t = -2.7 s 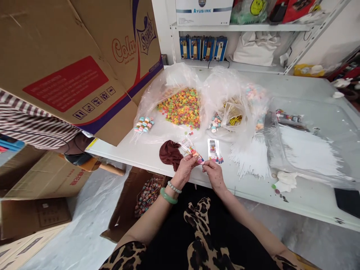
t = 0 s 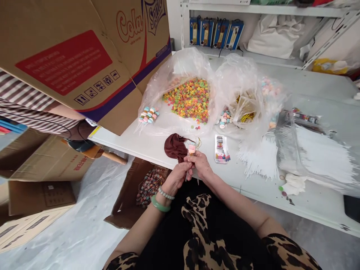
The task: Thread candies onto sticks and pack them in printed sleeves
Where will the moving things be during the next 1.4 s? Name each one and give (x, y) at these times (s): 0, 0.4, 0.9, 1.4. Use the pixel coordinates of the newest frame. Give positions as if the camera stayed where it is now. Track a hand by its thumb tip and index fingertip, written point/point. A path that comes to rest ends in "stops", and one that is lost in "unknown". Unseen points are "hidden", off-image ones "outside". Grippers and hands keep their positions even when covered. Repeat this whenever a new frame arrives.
pastel candy skewer: (191, 152) (179, 150) (184, 149) (193, 150)
clear printed sleeve: (191, 151) (180, 147) (184, 147) (194, 148)
gold twist tie: hidden (195, 147) (206, 150) hidden
left hand: (193, 162)/(192, 170) (179, 156)/(178, 164) (186, 155)/(183, 159) (194, 157)/(189, 162)
right hand: (185, 157)/(186, 157) (198, 149)/(198, 150) (212, 149)/(210, 152) (194, 158)/(192, 161)

